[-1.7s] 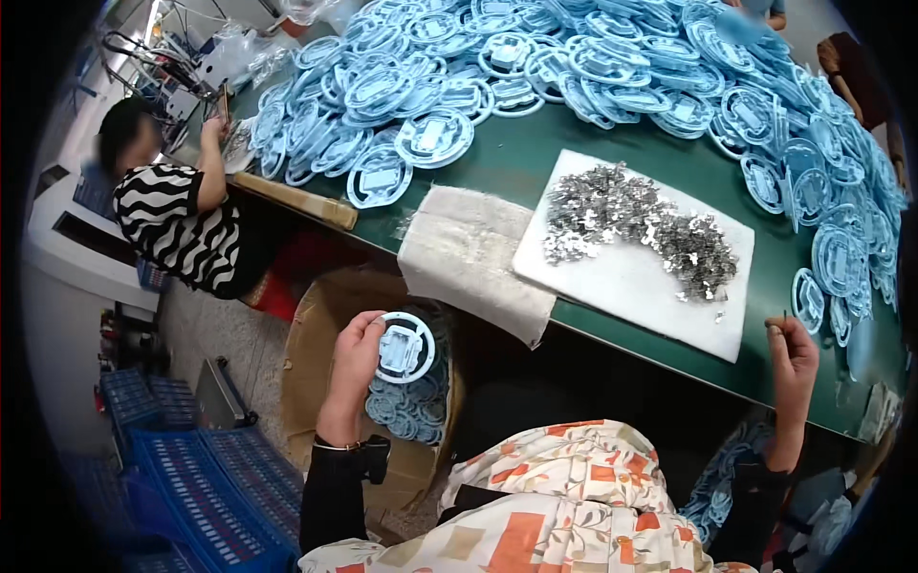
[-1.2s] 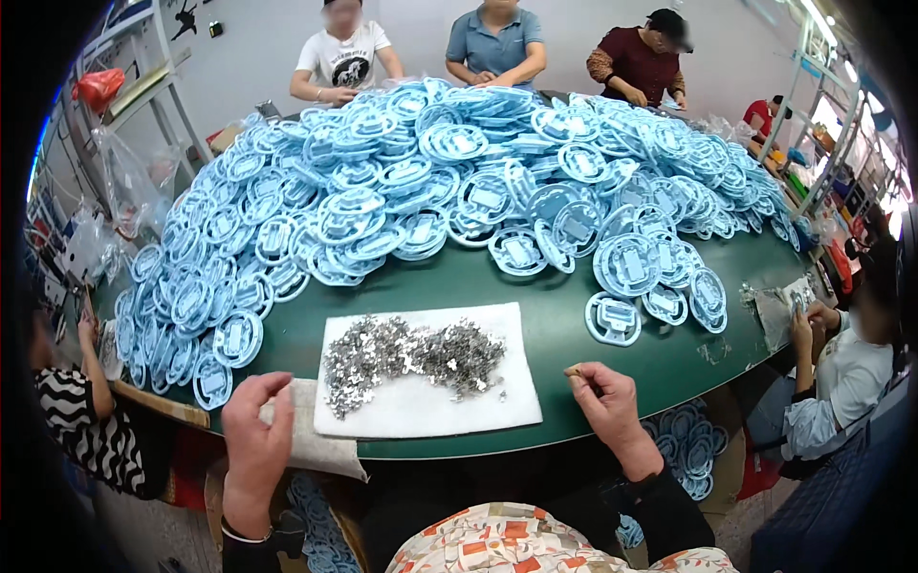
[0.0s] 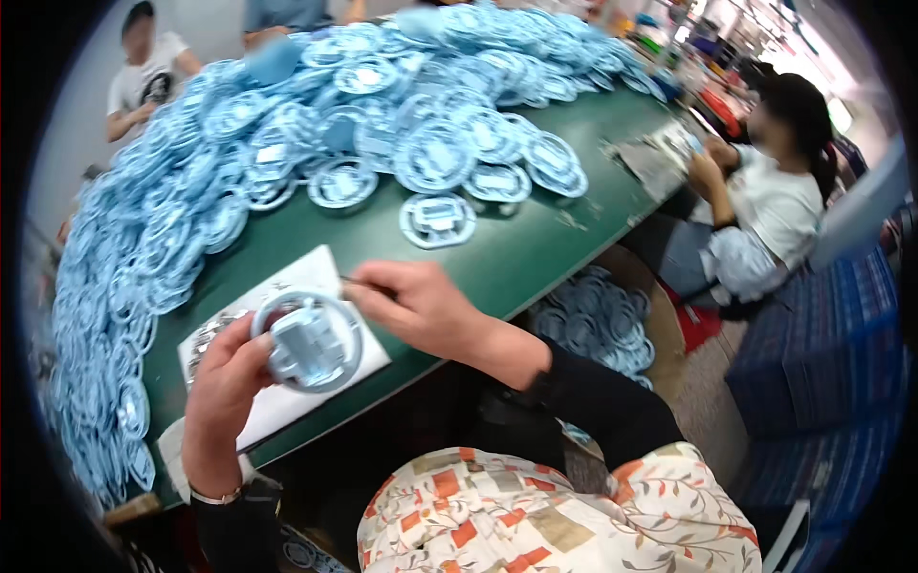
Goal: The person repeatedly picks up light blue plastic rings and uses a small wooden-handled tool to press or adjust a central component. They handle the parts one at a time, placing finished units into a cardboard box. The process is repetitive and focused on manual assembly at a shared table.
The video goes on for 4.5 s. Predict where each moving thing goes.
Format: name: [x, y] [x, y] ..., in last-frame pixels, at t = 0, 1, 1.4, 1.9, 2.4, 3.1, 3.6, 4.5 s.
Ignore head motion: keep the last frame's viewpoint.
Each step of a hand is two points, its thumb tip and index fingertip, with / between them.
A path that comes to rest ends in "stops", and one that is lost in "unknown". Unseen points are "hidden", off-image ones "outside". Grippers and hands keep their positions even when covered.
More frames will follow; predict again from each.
light blue plastic ring: [307, 341] [376, 432] [329, 425] [325, 432] [316, 456] [301, 462] [288, 454] [308, 425]
thin metal hand tool: [359, 282] [353, 329] [351, 345] [353, 338] [258, 370] [230, 390] [252, 375] hidden
small metal clip: hidden hidden hidden hidden hidden hidden [262, 398] [288, 377]
left hand: [277, 335]/[297, 315] [348, 425]/[366, 410] [304, 408]/[317, 385] [300, 405]/[318, 393] [292, 432]/[308, 424] [277, 438]/[294, 432] [260, 416]/[270, 411] [276, 390]/[288, 382]
right hand: [358, 288]/[360, 289] [393, 406]/[388, 400] [360, 346]/[353, 335] [358, 346]/[356, 336] [266, 375]/[260, 364] [240, 388]/[237, 380] [266, 389]/[267, 380] [300, 380]/[300, 374]

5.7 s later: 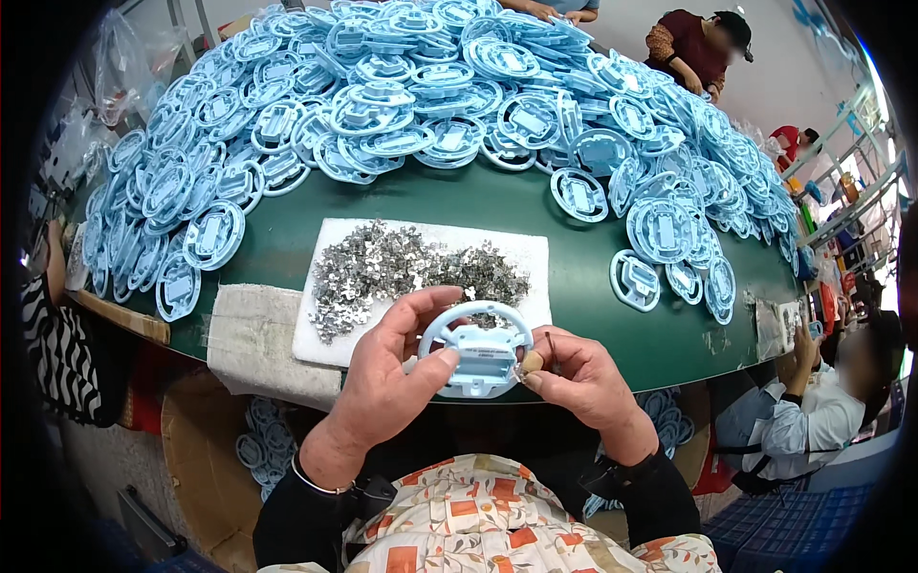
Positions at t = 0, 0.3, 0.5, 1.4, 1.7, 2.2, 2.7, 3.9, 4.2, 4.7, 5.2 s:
light blue plastic ring: [476, 351] [484, 372] [466, 366] [463, 369] [464, 370] [463, 369] [462, 370] [447, 372] [443, 372] [492, 398] [469, 391]
thin metal hand tool: [551, 350] [570, 369] [553, 364] [482, 341] hidden hidden hidden [531, 347] [468, 405] [504, 370] [531, 341]
small metal clip: [518, 372] [526, 375] [517, 353] [464, 337] [467, 345] hidden hidden hidden hidden hidden hidden
left hand: [453, 355]/[452, 298] [484, 385]/[485, 335] [466, 369]/[459, 327] [464, 365]/[455, 331] [463, 364]/[454, 329] [461, 359]/[452, 331] [461, 361]/[452, 329] [441, 336]/[484, 331] [443, 346]/[480, 331] [464, 385]/[467, 345] [477, 358]/[478, 348]
right hand: [528, 382]/[526, 380] [543, 381]/[542, 373] [534, 365]/[535, 357] [503, 352]/[504, 341] [505, 374]/[484, 346] [527, 373]/[495, 341] [524, 371]/[500, 348] [528, 366]/[510, 344] [480, 404]/[464, 365] [529, 419]/[524, 409] [528, 344]/[529, 333]

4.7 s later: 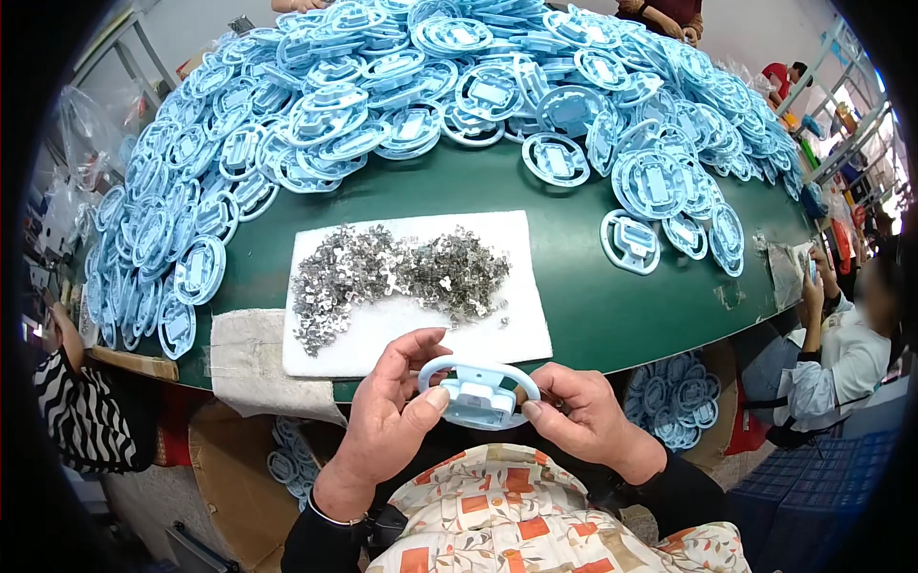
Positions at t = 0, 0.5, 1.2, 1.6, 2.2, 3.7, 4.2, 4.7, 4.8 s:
light blue plastic ring: [479, 393] [455, 388] [476, 390] [454, 361] [456, 362] [475, 398] [411, 381] [422, 393] [418, 395]
thin metal hand tool: [490, 361] [519, 325] [531, 322] [568, 320] [500, 350] [539, 331] [518, 327] [498, 322] [497, 312]
small metal clip: hidden [504, 323] [493, 351] [517, 342] [485, 349] hidden hidden hidden hidden
left hand: [444, 384]/[447, 340] [457, 353]/[461, 341] [485, 359]/[484, 354] [452, 348]/[445, 298] [456, 360]/[437, 321] [470, 391]/[470, 341] [396, 348]/[445, 333] [412, 360]/[455, 354] [414, 363]/[455, 362]
right hand: [522, 411]/[517, 400] [516, 328]/[515, 316] [506, 358]/[506, 350] [531, 345]/[529, 342] [502, 357]/[506, 349] [496, 369]/[490, 376] [467, 366]/[461, 346] [451, 358]/[471, 350] [451, 360]/[467, 351]

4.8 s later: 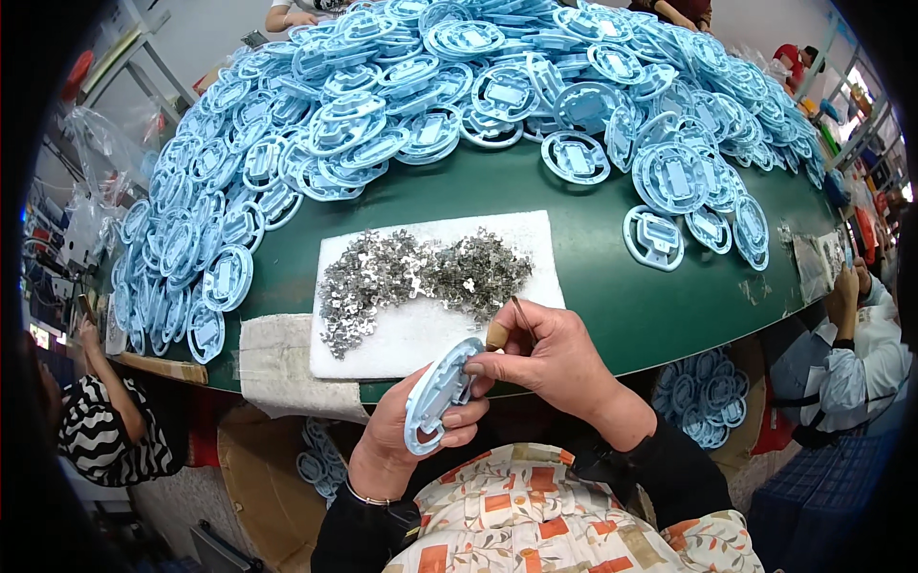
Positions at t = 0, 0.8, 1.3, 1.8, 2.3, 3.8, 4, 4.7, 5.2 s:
light blue plastic ring: [443, 395] [429, 436] [422, 429] [423, 441] [418, 440] [469, 386] stops
thin metal hand tool: [521, 314] [387, 322] [386, 336] [386, 331] [396, 322] [517, 369] [515, 367] hidden hidden
small metal clip: hidden hidden hidden hidden [387, 334] [483, 364] [475, 361] hidden hidden
left hand: [440, 364]/[480, 363] [406, 428]/[427, 390] [407, 415]/[427, 386] [399, 391]/[430, 395] [385, 383]/[422, 391] [449, 351]/[458, 341] stops
right hand: [475, 361]/[492, 352] [393, 328]/[388, 317] [393, 338]/[390, 324] [390, 334]/[391, 325] [394, 334]/[399, 326] [494, 376]/[498, 365] [489, 378]/[491, 364] [512, 380]/[489, 351] [534, 385]/[495, 355]

